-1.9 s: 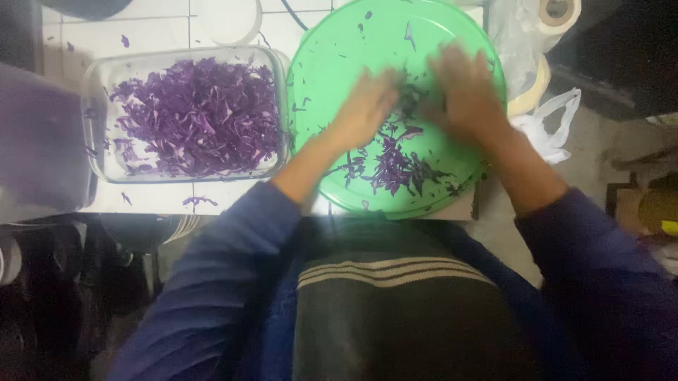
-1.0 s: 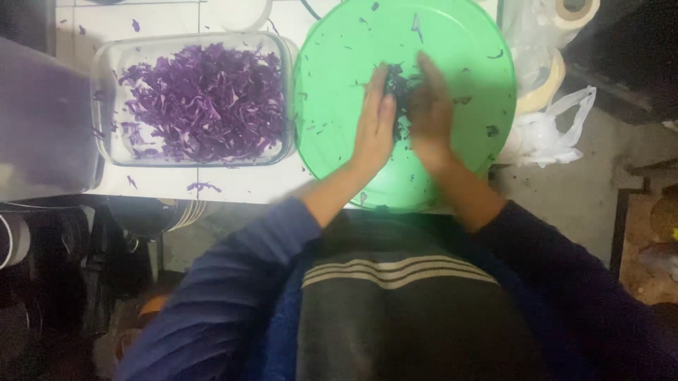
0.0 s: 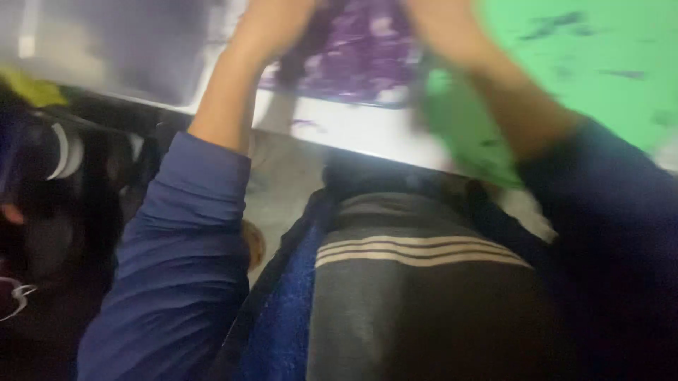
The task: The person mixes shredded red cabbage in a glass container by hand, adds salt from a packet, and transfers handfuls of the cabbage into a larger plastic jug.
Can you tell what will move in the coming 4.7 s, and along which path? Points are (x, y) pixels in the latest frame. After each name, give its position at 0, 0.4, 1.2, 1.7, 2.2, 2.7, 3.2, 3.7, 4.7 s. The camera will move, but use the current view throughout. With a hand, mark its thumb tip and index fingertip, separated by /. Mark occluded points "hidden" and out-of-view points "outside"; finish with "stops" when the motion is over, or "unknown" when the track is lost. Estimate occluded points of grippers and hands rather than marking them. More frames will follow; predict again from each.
shredded red cabbage: (355, 48) (355, 48) (387, 63) (386, 70) (397, 73) (402, 70) (398, 77) (391, 66) (394, 67)
left hand: outside (361, 144)/(359, 138) (357, 85)/(378, 46) (368, 127)/(379, 37) (385, 84)/(381, 51) (391, 122)/(394, 11) (395, 82)/(400, 51) (352, 118)/(371, 29) (355, 106)/(367, 24)
right hand: outside/(392, 1) (457, 116)/(458, 88) (418, 89)/(408, 57) (394, 139)/(392, 38) (399, 80)/(412, 53) (411, 120)/(427, 18) (407, 78)/(414, 58) (428, 124)/(425, 37) (409, 98)/(426, 24)

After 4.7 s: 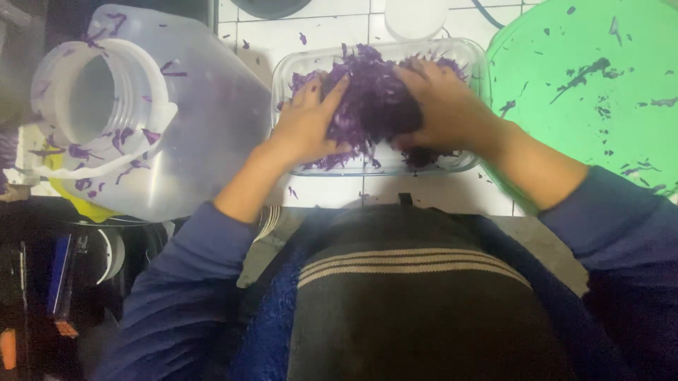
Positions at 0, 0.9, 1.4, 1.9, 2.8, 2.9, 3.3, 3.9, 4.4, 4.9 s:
shredded red cabbage: (376, 106) (373, 113) (373, 106) (383, 93) (376, 116) stops
blue and orange salt packet: hidden hidden hidden outside outside (399, 13) (397, 47) (412, 36) (394, 29) outside
left hand: (344, 147)/(345, 75) (363, 102)/(363, 80) (345, 139)/(331, 62) (344, 109)/(338, 88) (268, 56)/(319, 40) (282, 67)/(329, 52) (297, 79)/(333, 61) (302, 83)/(332, 82) (235, 80)/(277, 67) (242, 81)/(282, 72)
right hand: (392, 138)/(398, 70) (372, 92)/(384, 89) (410, 120)/(401, 62) outside outside outside (434, 5)/outside outside outside outside

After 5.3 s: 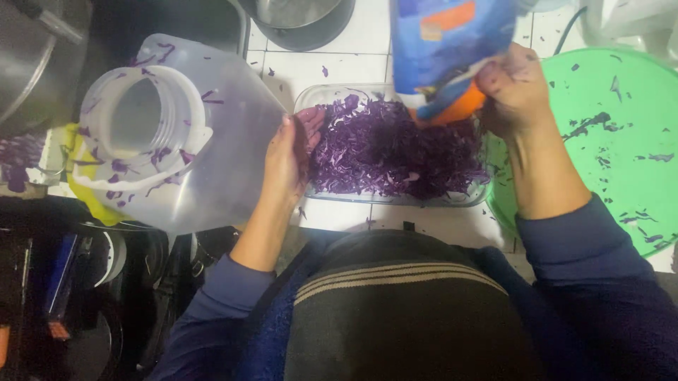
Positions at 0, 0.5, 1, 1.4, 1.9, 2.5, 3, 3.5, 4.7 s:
shredded red cabbage: (396, 151) (396, 151) (393, 135) (386, 147) (388, 148) (386, 146) (385, 140) (392, 146) (388, 154)
blue and orange salt packet: (453, 48) (445, 31) (439, 17) stops
left hand: (284, 117)/(312, 112) (338, 145)/(331, 123) (383, 140)/(366, 96) (355, 156)/(374, 118) (364, 184)/(378, 141) (360, 180)/(362, 113) (378, 162)/(368, 124) (371, 174)/(364, 110) (372, 115)/(366, 115)
right hand: (488, 72)/(476, 68) (456, 18)/(467, 12) (401, 143)/(418, 107) (413, 154)/(396, 121) (412, 172)/(395, 146) (406, 173)/(404, 99) (386, 148)/(395, 123) (412, 170)/(413, 97) (392, 149)/(402, 130)

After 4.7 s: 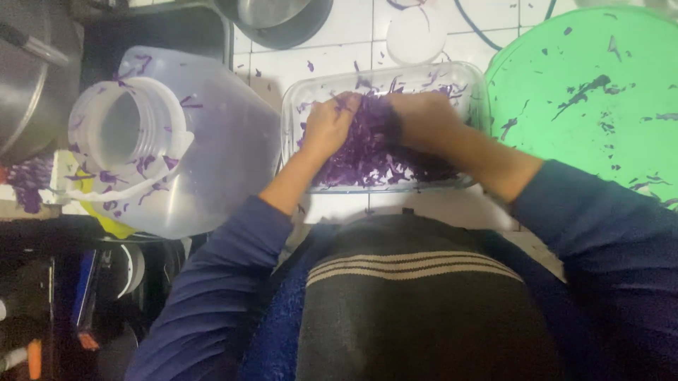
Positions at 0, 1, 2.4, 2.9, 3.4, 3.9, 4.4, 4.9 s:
left hand: (357, 100)/(354, 101) (361, 141)/(363, 119) (367, 93)/(379, 100) (344, 87)/(358, 93) (372, 175)/(368, 96) (369, 134)/(366, 103) (334, 163)/(333, 94) (321, 149)/(325, 123)
right hand: (380, 132)/(389, 112) (389, 139)/(395, 130) (371, 101)/(381, 100) (381, 117)/(382, 99) (379, 173)/(381, 95) (383, 119)/(389, 115) (420, 160)/(392, 92) (425, 128)/(422, 112)

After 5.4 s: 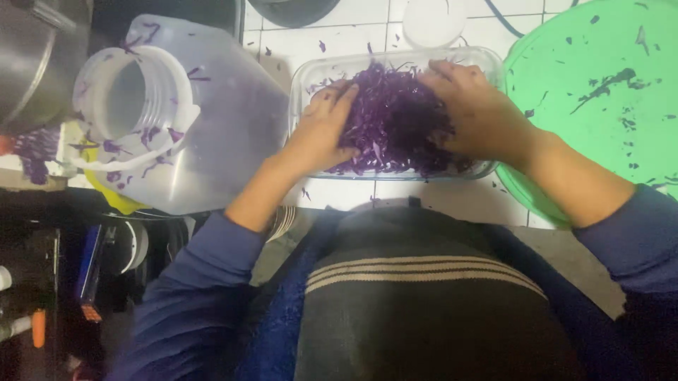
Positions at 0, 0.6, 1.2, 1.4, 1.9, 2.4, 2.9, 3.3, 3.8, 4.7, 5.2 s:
shredded red cabbage: (390, 120) (391, 126) (391, 118) (387, 122) (385, 126) (387, 135) (386, 124) (388, 113) (388, 117) (390, 119) (377, 130)
left hand: (358, 152)/(357, 84) (373, 137)/(383, 105) (361, 151)/(352, 78) (344, 103)/(322, 82) (369, 71)/(376, 76) (381, 170)/(384, 92) (363, 126)/(376, 91) (360, 116)/(370, 70) (357, 97)/(326, 72) (372, 83)/(357, 70) (311, 54)/(311, 39)
right hand: (436, 139)/(423, 74) (404, 137)/(403, 109) (414, 153)/(437, 73) (436, 92)/(460, 73) (394, 103)/(396, 93) (391, 174)/(391, 96) (398, 130)/(390, 93) (401, 120)/(397, 70) (422, 118)/(446, 76) (400, 90)/(411, 91) (405, 116)/(413, 92)

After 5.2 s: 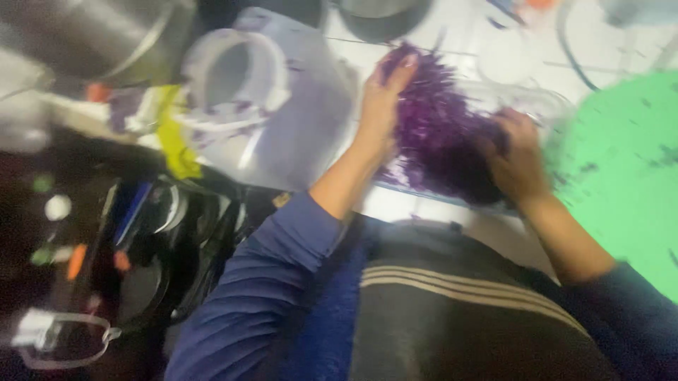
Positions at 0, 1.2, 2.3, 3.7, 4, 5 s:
shredded red cabbage: (450, 148) (464, 153) (466, 151) (470, 147) (460, 140) (469, 125)
handful of squeezed red cabbage: (415, 79) (221, 42) hidden hidden hidden hidden
left hand: (414, 61)/(412, 48) (238, 43)/(220, 29) (237, 98)/(248, 94) (458, 138)/(472, 123) (441, 131)/(451, 114) (449, 121)/(431, 91)
right hand: (479, 142)/(494, 120) (490, 147)/(501, 127) (486, 147)/(505, 128) (477, 142)/(494, 131) (470, 137)/(488, 129) (481, 137)/(497, 102)

